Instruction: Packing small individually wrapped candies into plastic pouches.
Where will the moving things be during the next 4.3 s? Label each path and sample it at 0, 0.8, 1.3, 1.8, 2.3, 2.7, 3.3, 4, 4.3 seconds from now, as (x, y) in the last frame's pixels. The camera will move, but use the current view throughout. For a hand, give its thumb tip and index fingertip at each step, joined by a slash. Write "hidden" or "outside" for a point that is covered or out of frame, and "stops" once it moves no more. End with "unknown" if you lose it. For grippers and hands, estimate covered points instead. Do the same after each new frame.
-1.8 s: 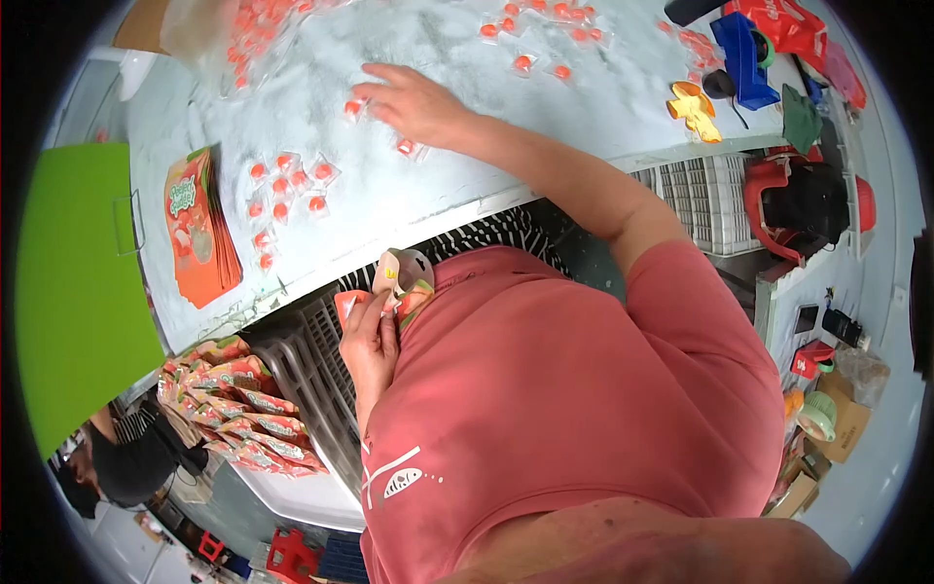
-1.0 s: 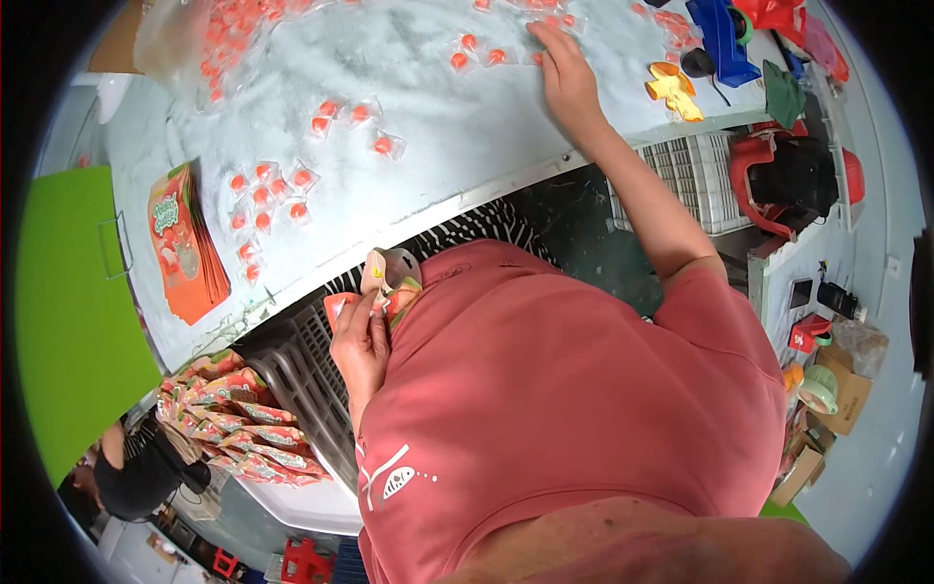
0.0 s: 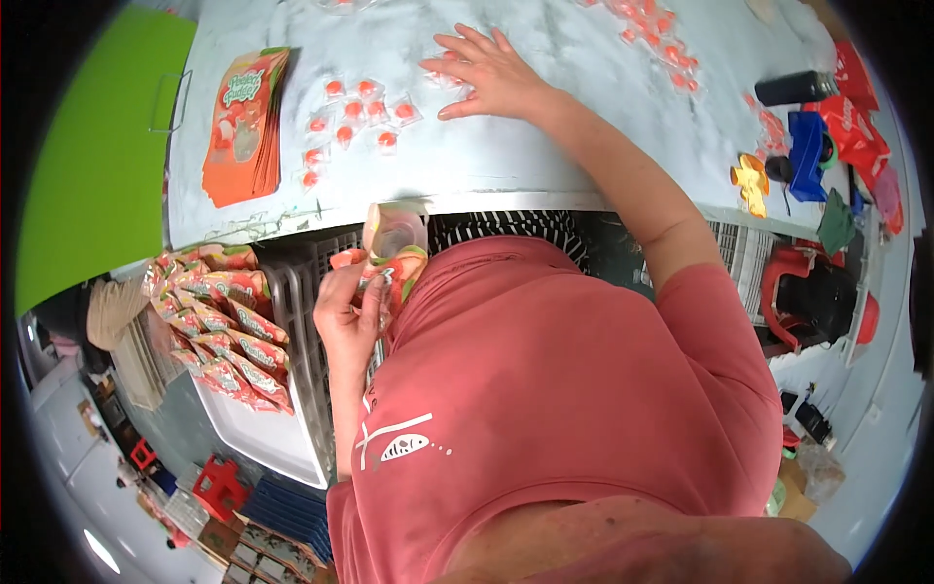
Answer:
orange Peeled Fudge pouch: (388, 260) (374, 145) (377, 129) (389, 142) (389, 150) (302, 150) (247, 225) (257, 207) (269, 197)
bunch of wrapped red candies: (450, 74) (382, 61) (378, 54) (383, 75) hidden hidden hidden hidden hidden
bunch of wrapped red candies: (352, 118) (352, 118) (352, 118) (352, 118) (352, 118) (352, 118) (383, 109) (394, 118) (391, 124)
left hand: (375, 280)/(370, 266) (346, 165)/(343, 138) (355, 146)/(352, 119) (361, 146)/(359, 122) (365, 150)/(361, 128) (283, 186)/(279, 178) (246, 263)/(235, 256) (255, 244)/(243, 238) (263, 236)/(253, 228)
right hand: (443, 111)/(427, 63) (360, 15)/(355, 33) (356, 9)/(366, 48) (366, 31)/(375, 53) (394, 63)/(367, 67) (448, 55)/(439, 33) (338, 173)/(322, 155) (410, 141)/(370, 103) (396, 146)/(361, 119)

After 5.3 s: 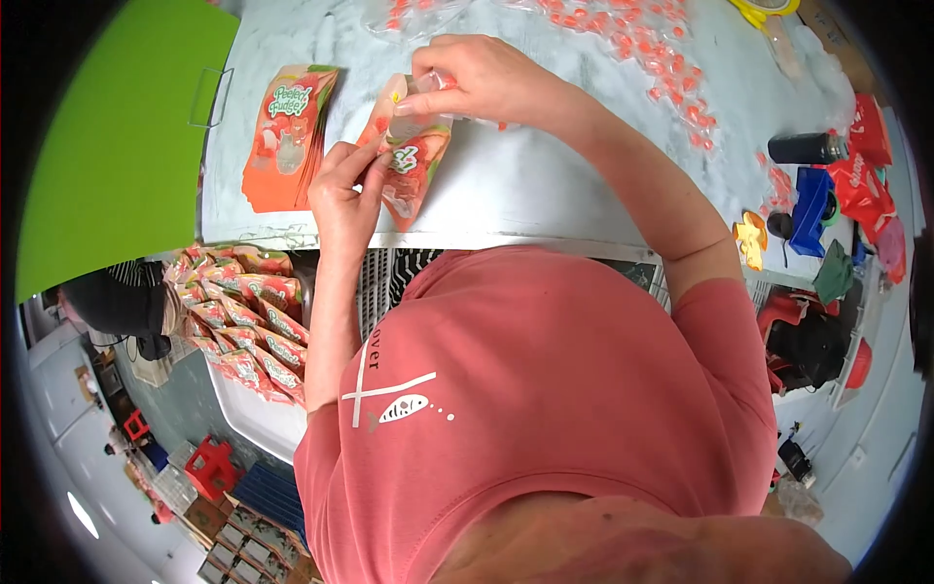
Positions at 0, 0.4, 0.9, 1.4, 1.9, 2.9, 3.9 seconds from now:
orange Peeled Fudge pouch: (410, 150) (422, 148) (427, 147) (395, 146) (296, 202) (414, 157) (428, 174)
few wrapped red candies: hidden hidden hidden (464, 129) (401, 157) (426, 111) hidden
left hand: (386, 158)/(381, 139) (400, 150)/(396, 132) (407, 146)/(404, 128) (362, 171)/(359, 160) (286, 234)/(281, 227) (389, 171)/(385, 153) (395, 166)/(402, 152)
right hand: (404, 111)/(431, 81) (415, 57)/(430, 57) (437, 39)/(422, 50) (475, 77)/(465, 35) (401, 189)/(383, 162) (437, 80)/(430, 76) (475, 205)/(458, 172)

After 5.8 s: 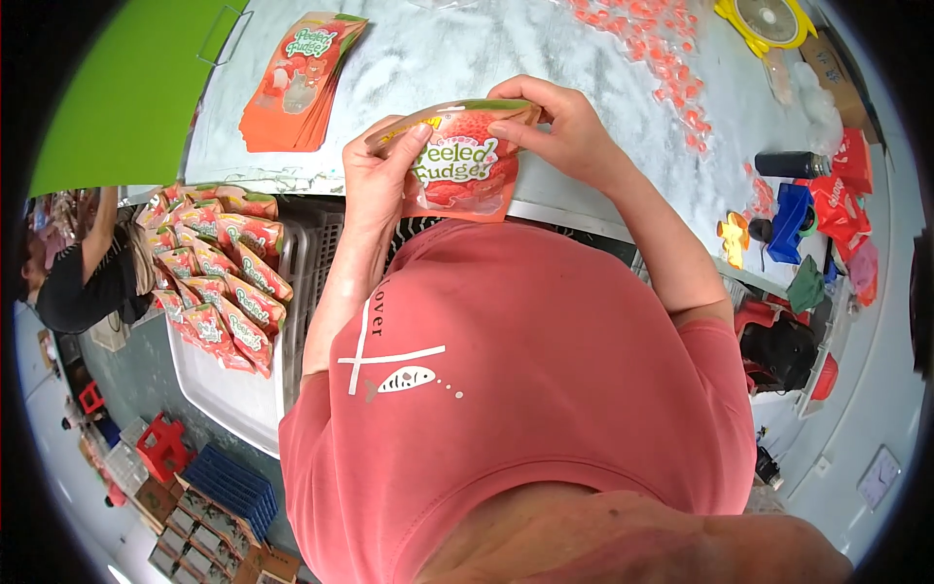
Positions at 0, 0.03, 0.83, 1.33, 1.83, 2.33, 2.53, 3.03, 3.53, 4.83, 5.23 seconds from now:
orange Peeled Fudge pouch: (458, 158) (460, 158) (497, 146) (453, 138) (391, 142) (222, 295) (173, 353) (200, 334) (180, 301) (176, 318) (180, 320)
orange Peeled Fudge pouch: (299, 79) (299, 79) (299, 79) (299, 79) (299, 79) (299, 79) (299, 79) (299, 79) (299, 79) (345, 46) (327, 137)
left hand: (430, 127)/(433, 124) (431, 129)/(434, 126) (440, 160)/(442, 144) (395, 157)/(399, 138) (375, 210)/(325, 180) (256, 272)/(204, 283) (193, 343)/(166, 357) (198, 348)/(198, 355) (194, 318)/(182, 320) (192, 310)/(182, 314) (375, 149)/(364, 147)
right hand: (497, 127)/(491, 108) (498, 128)/(492, 111) (507, 113)/(533, 117) (506, 63)/(506, 82) (429, 78)/(423, 94) (255, 247)/(254, 248) (310, 212)/(308, 215) (419, 180)/(410, 186) (394, 95)/(389, 102) outside/(415, 5) (413, 115)/(414, 115)

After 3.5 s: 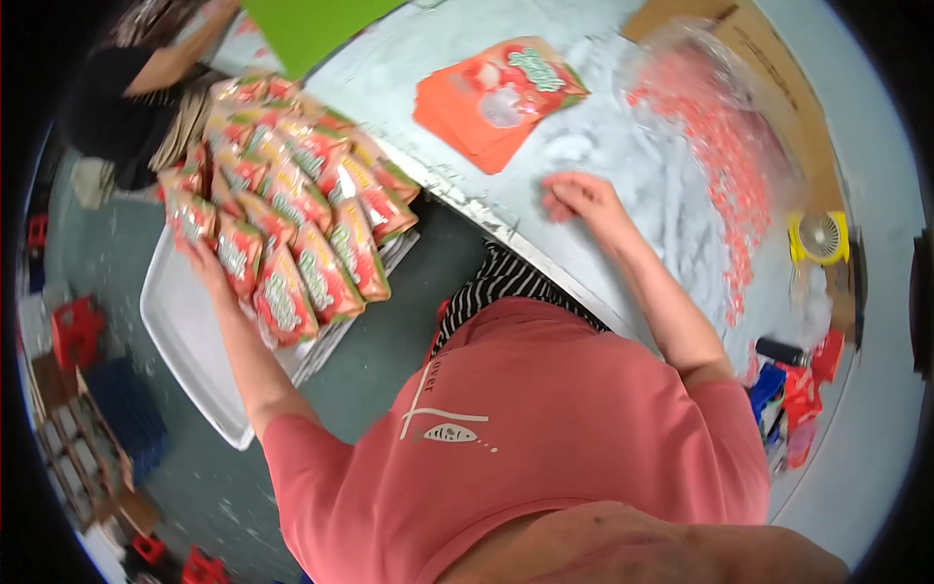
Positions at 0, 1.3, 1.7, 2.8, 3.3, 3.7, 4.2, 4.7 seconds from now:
orange Peeled Fudge pouch: (191, 215) (182, 236) stops
orange Peeled Fudge pouch: (511, 91) (547, 108) (536, 213) (593, 223) (604, 237) (600, 256) (592, 270) (598, 301)
left hand: (194, 242)/(179, 234) (204, 237)/(189, 232) (551, 244)/(539, 233) (596, 275)/(584, 274) (609, 273)/(597, 273) (617, 299)/(607, 299) (625, 321)/(618, 321) (618, 345)/(643, 315)
right hand: (555, 185)/(542, 183) (615, 110)/(610, 113) (589, 232)/(590, 233) (604, 275)/(609, 261) (620, 271)/(611, 250) (608, 281)/(595, 259) (602, 262)/(596, 255) (569, 293)/(565, 268)

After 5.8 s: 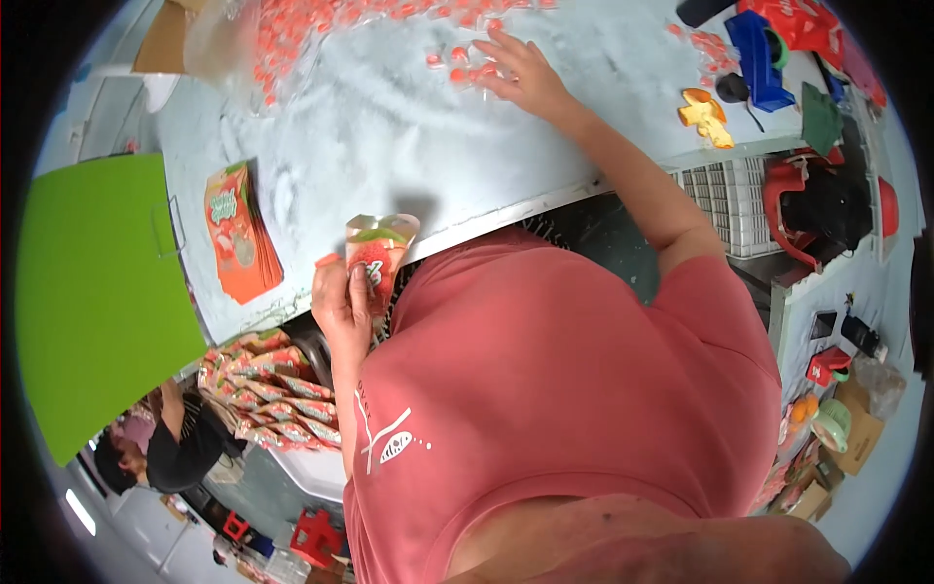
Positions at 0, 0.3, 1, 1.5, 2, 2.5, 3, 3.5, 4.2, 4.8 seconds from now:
orange Peeled Fudge pouch: (372, 263) (366, 277) (365, 285) (373, 290) (368, 290) (376, 291) (376, 294) (377, 305) (381, 300) (386, 289)
small group of wrapped red candies: (461, 67) (429, 90) (429, 90) (358, 119) (367, 126) (347, 150) (328, 169) stops
small group of wrapped red candies: hidden hidden hidden (341, 199) (341, 199) (341, 199) (341, 199) (341, 199) (402, 162) (436, 157)
left hand: (353, 266)/(353, 265) (353, 286)/(348, 276) (349, 298)/(346, 289) (358, 302)/(352, 296) (355, 305)/(349, 298) (362, 303)/(354, 300) (363, 307)/(356, 303) (362, 317)/(357, 310) (367, 313)/(361, 305) (369, 298)/(364, 287)
right hand: (489, 75)/(484, 47) (522, 75)/(515, 56) (436, 111)/(420, 95) (347, 103)/(335, 92) (349, 106)/(338, 102) (365, 154)/(350, 134) (407, 114)/(398, 90) (358, 138)/(345, 119) (423, 124)/(407, 112) (479, 83)/(468, 59)

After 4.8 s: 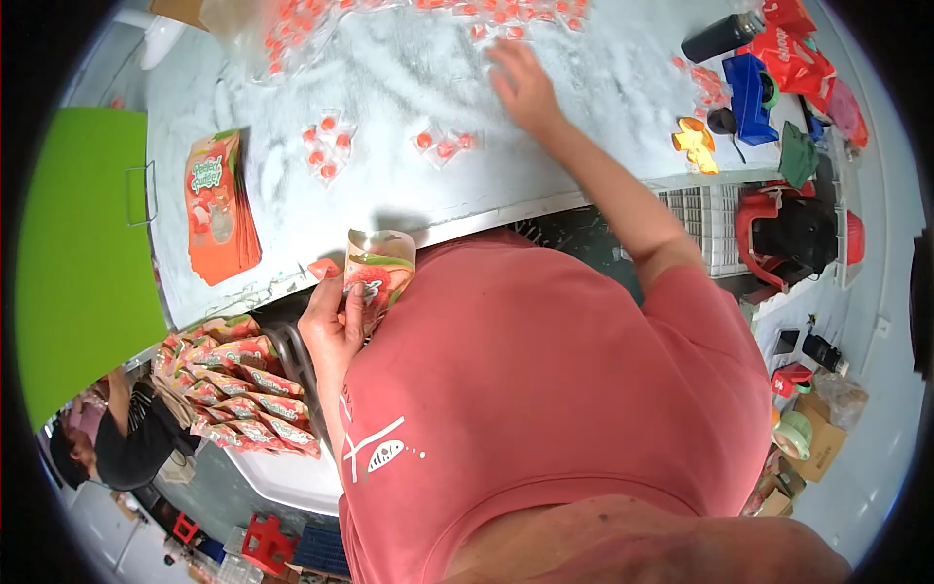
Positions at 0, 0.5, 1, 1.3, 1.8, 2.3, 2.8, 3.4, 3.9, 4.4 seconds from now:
small group of wrapped red candies: (444, 145) (444, 145) (444, 145) (444, 145) (438, 150) (423, 159) (371, 181) stops
small group of wrapped red candies: hidden hidden hidden hidden hidden hidden (442, 6) (454, 74) (460, 82) (454, 92)
right hand: (490, 84)/(484, 59) (480, 126)/(467, 102) (485, 92)/(470, 71) (476, 59)/(465, 45) (451, 154)/(441, 108) (419, 175)/(404, 140) (418, 39)/(411, 21) (491, 80)/(480, 49) (502, 82)/(491, 68) (466, 110)/(447, 98)

